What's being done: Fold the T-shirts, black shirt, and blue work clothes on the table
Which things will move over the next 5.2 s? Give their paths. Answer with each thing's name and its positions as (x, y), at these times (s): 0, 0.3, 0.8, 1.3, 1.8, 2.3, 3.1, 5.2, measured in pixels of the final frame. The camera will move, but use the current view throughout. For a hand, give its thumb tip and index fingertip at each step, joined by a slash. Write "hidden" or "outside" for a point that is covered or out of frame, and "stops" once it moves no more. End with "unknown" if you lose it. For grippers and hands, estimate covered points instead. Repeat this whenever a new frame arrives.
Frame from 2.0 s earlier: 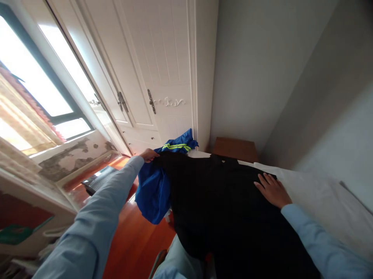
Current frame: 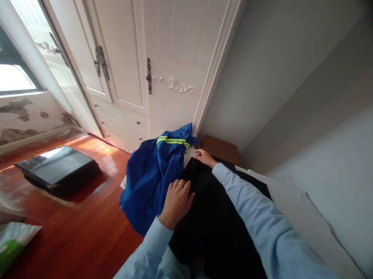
black shirt: (213, 215) (221, 218) (225, 225) (221, 238) (215, 220) (215, 222) (220, 224) (221, 208)
left hand: (193, 193)/(193, 183) (197, 186)/(196, 180) (197, 190)/(195, 196) (197, 195)/(189, 203) (197, 197)/(197, 193) (199, 202)/(200, 191) (198, 197)/(199, 191) unknown
right hand: (192, 157)/(193, 153) (209, 181)/(202, 171) (218, 191)/(211, 183) (222, 232)/(213, 225) (196, 166)/(196, 159) (193, 161)/(193, 156) (206, 181)/(209, 181) outside

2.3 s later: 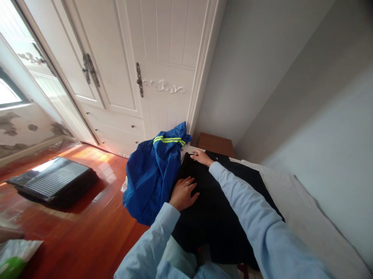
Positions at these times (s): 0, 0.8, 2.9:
black shirt: (214, 209) (219, 211) (220, 198)
right hand: (189, 157)/(190, 153) (203, 175)/(207, 175) (274, 272)/(271, 267)

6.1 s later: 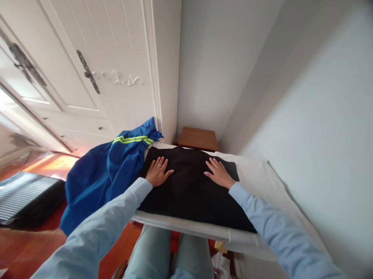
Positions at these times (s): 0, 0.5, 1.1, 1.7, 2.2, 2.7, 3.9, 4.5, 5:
black shirt: (194, 186) (194, 186) (194, 186) (185, 194) (184, 193) (183, 190) (184, 183) (190, 185) (190, 186)
left hand: (173, 171)/(168, 161) (178, 170)/(176, 162) (196, 199)/(198, 187) (132, 207)/(130, 198) (126, 195)/(129, 194) (139, 205)/(139, 202) (219, 206)/(232, 212) (204, 231)/(204, 226) (135, 209)/(125, 205)
right hand: (205, 171)/(206, 161) (219, 176)/(220, 164) (193, 223)/(195, 200) (193, 276)/(183, 262) (206, 235)/(205, 217) unknown

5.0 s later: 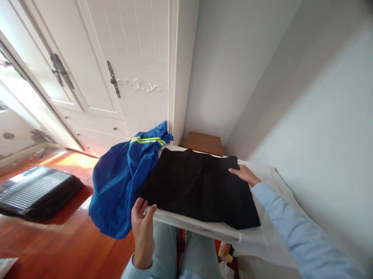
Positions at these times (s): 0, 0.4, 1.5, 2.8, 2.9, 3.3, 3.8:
black shirt: (199, 186) (205, 191) outside (273, 216) (268, 216) (263, 212) (263, 210)
left hand: (153, 202)/(143, 198) (162, 221)/(155, 213) (199, 206)/(200, 198) (236, 144)/(233, 144) (232, 148)/(229, 144) (254, 186)/(253, 177) (250, 191)/(246, 180)
right hand: (228, 170)/(228, 171) (243, 167)/(243, 170) outside (337, 271)/(335, 275) outside/(319, 277) outside/(309, 269) outside

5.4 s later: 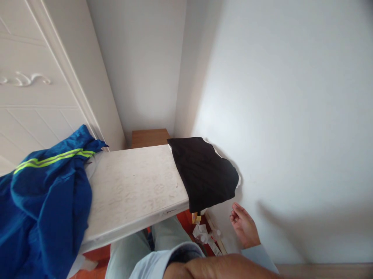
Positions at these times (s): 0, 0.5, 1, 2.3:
right hand: (234, 206)/(235, 205) (217, 148)/(218, 149) (202, 145)/(205, 143) (202, 156)/(205, 151)

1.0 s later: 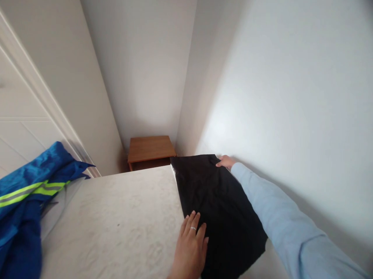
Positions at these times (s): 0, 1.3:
right hand: (213, 165)/(216, 163) (213, 182)/(216, 174)

